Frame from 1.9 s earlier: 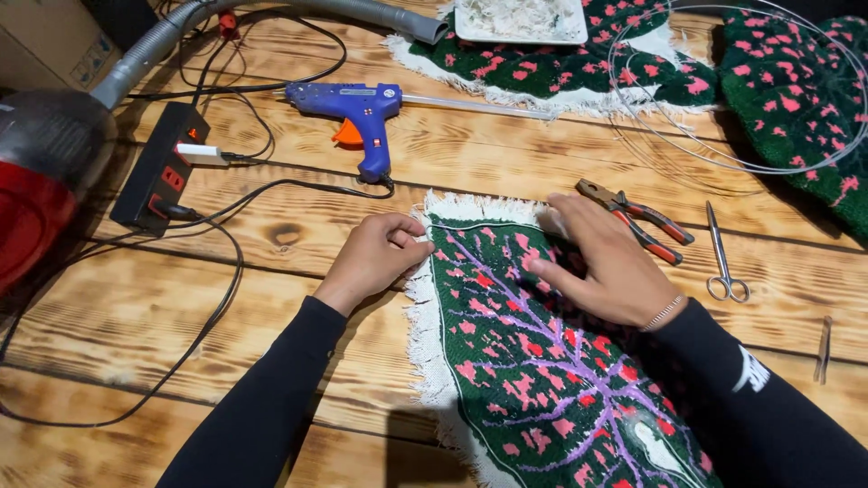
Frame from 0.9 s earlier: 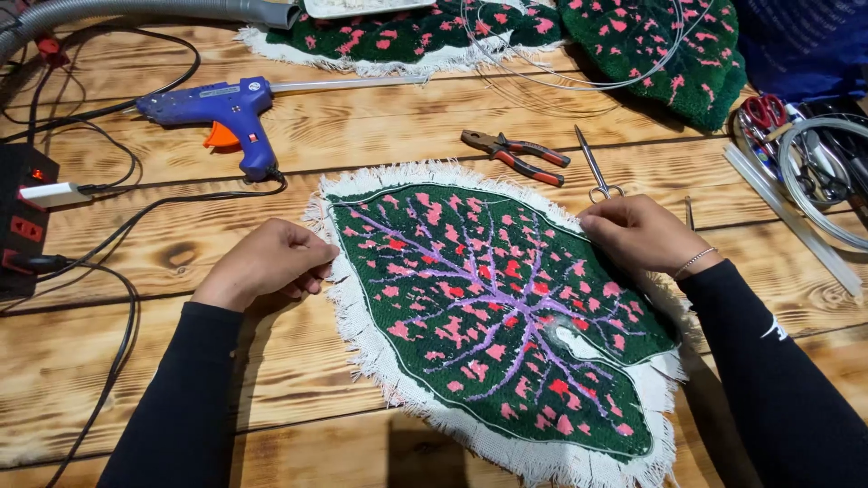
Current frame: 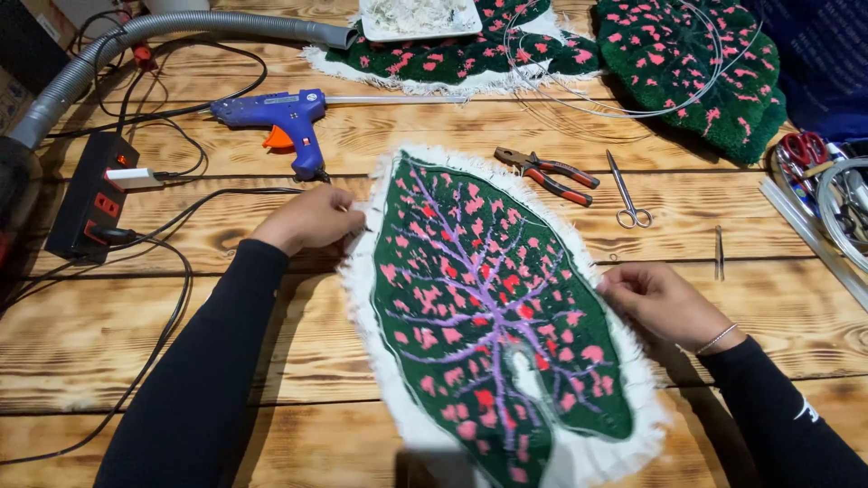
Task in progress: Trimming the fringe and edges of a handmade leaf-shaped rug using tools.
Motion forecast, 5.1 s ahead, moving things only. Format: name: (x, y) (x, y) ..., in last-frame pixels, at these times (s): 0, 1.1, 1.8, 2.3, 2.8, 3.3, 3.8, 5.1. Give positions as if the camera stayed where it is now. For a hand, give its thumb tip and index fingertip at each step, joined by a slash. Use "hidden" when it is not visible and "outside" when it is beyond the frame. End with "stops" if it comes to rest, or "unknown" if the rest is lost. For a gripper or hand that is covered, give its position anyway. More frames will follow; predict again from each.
green leaf-shaped rug with purple veins and white fringe: (491, 309) (454, 300) (451, 300) (442, 309) (407, 304) (385, 306) (382, 302) (362, 290)
left hand: (363, 222)/(357, 235) (424, 159)/(426, 155) (433, 254)/(389, 205) (438, 294)/(394, 227) (458, 226)/(399, 174) (516, 235)/(419, 170) (515, 238)/(424, 170) (520, 248)/(439, 170)
right hand: (600, 284)/(599, 301) (516, 200)/(495, 181) (515, 203)/(496, 181) (523, 207)/(505, 189) (527, 240)/(517, 215) (525, 242)/(514, 215) (527, 238)/(516, 217) (523, 257)/(516, 249)

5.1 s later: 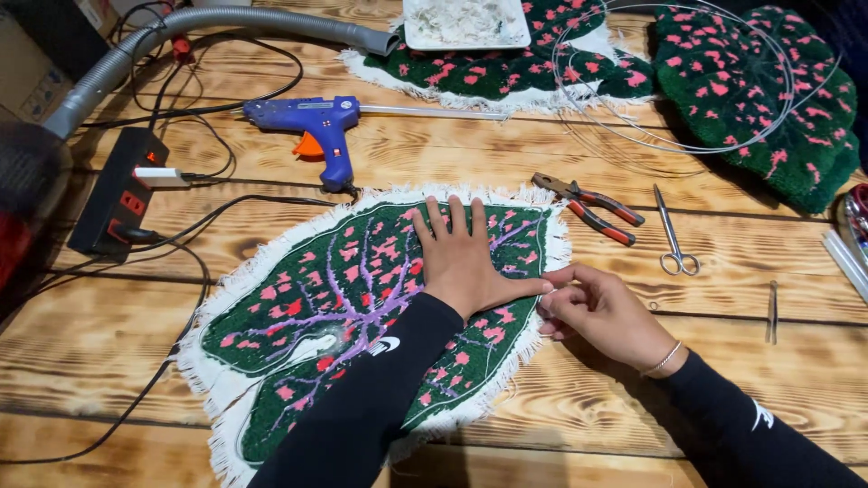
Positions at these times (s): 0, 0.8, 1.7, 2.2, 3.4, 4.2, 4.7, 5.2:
left hand: (549, 290)/(471, 198) (555, 293)/(471, 200) (554, 294)/(472, 197) (555, 293)/(475, 201) (559, 296)/(478, 202) (516, 368)/(509, 300) (521, 359)/(511, 318) (524, 363)/(510, 326)
right hand: (551, 299)/(544, 289) (543, 214)/(534, 195) (514, 209)/(538, 203) (572, 201)/(576, 181) (554, 242)/(547, 222) (553, 250)/(530, 215) (557, 254)/(519, 216) (562, 270)/(506, 200)

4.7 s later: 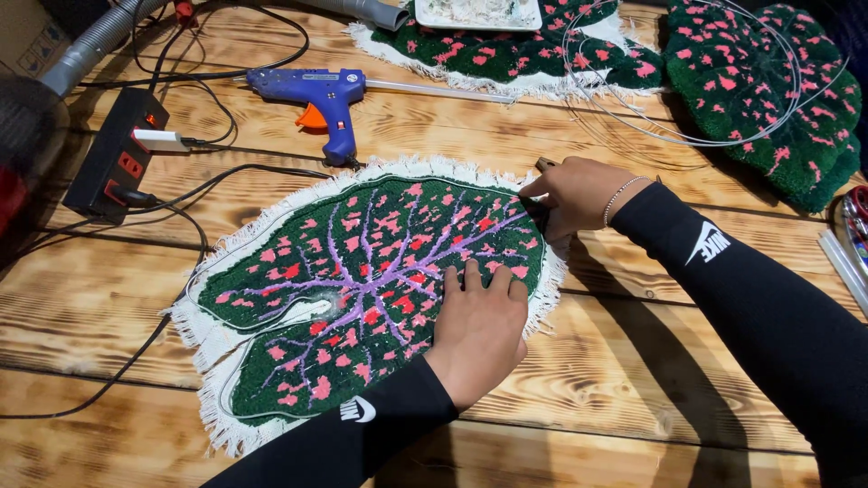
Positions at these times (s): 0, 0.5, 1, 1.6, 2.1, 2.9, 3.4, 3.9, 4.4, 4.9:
left hand: (512, 335)/(505, 294) (514, 339)/(503, 302) (516, 342)/(514, 298) (502, 325)/(510, 300) (497, 324)/(508, 299) (543, 293)/(491, 187) (532, 286)/(495, 186) (528, 283)/(498, 188) (532, 284)/(497, 191) (551, 283)/(504, 186)
right hand: (555, 235)/(519, 196) (558, 251)/(508, 178) (559, 296)/(495, 173) (553, 286)/(502, 178) (553, 287)/(506, 181) (558, 255)/(545, 194) (556, 254)/(555, 198) (559, 252)/(557, 204) (558, 238)/(556, 205) (557, 239)/(554, 203)

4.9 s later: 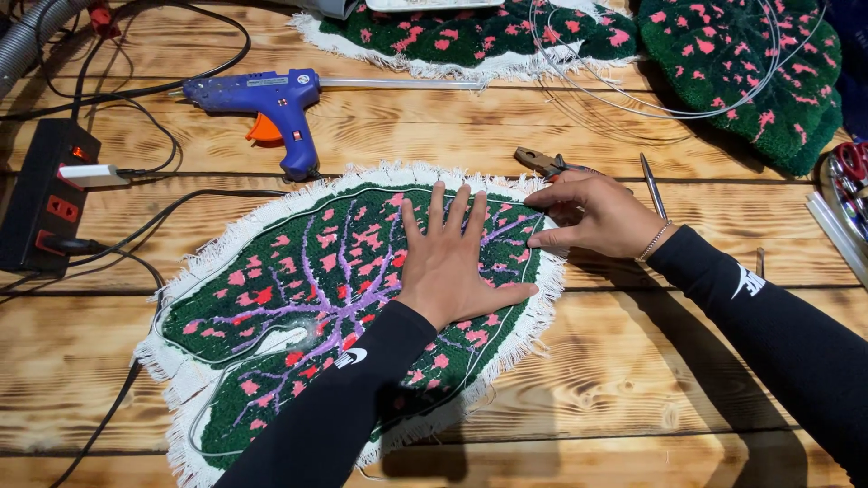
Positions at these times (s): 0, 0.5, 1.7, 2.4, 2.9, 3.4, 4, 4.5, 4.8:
green leaf-shaped rug with purple veins and white fringe: (355, 306) (355, 305) (359, 307) (361, 305) (362, 304) (360, 308) (361, 306) (371, 300) (376, 298)
left hand: (534, 295)/(475, 192) (537, 308)/(475, 193) (402, 267)/(329, 192) (400, 255)/(332, 192) (403, 257)/(333, 193) (390, 252)/(333, 195) (249, 428)/(161, 314) (241, 449)/(154, 316) (191, 459)/(169, 338)
right hand: (536, 245)/(529, 205) (535, 244)/(532, 207) (522, 268)/(525, 210) (526, 279)/(526, 205) (532, 280)/(526, 207) (530, 282)/(526, 210) (529, 283)/(526, 211) (535, 279)/(535, 204) (545, 269)/(540, 198)

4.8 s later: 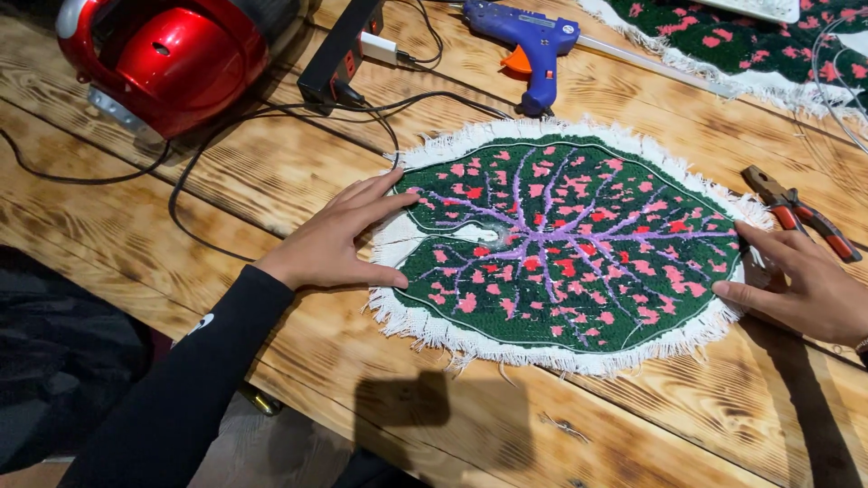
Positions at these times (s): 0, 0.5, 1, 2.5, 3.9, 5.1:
left hand: (401, 289)/(415, 194) (405, 297)/(414, 235) (403, 290)/(411, 267) (404, 299)/(401, 163) (395, 293)/(415, 184) (538, 176)/(504, 154)
right hand: (721, 296)/(746, 227) (730, 295)/(753, 227) (730, 293)/(751, 224) (731, 289)/(755, 224) (714, 283)/(733, 216) (708, 280)/(729, 214)

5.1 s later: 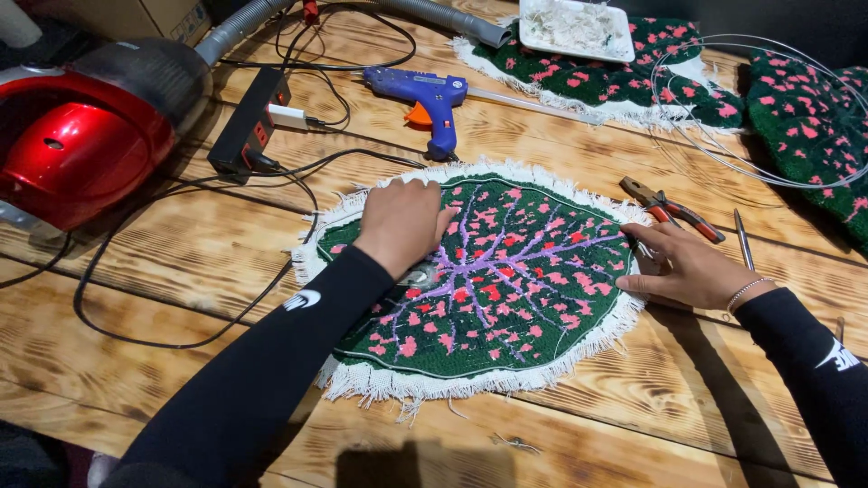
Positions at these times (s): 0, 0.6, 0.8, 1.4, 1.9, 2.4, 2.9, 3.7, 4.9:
left hand: (455, 218)/(421, 202) (456, 183)/(435, 186) (457, 181)/(435, 184) (457, 182)/(436, 188) (458, 182)/(436, 192) (381, 257)/(343, 204) (374, 280)/(316, 237) (340, 268)/(320, 239) (331, 268)/(314, 236)
right hand: (618, 289)/(624, 228) (619, 288)/(624, 229) (619, 288)/(624, 228) (618, 288)/(621, 222) (623, 291)/(623, 227) (619, 293)/(624, 226) (622, 297)/(629, 230) (622, 299)/(627, 230) (636, 280)/(639, 220)

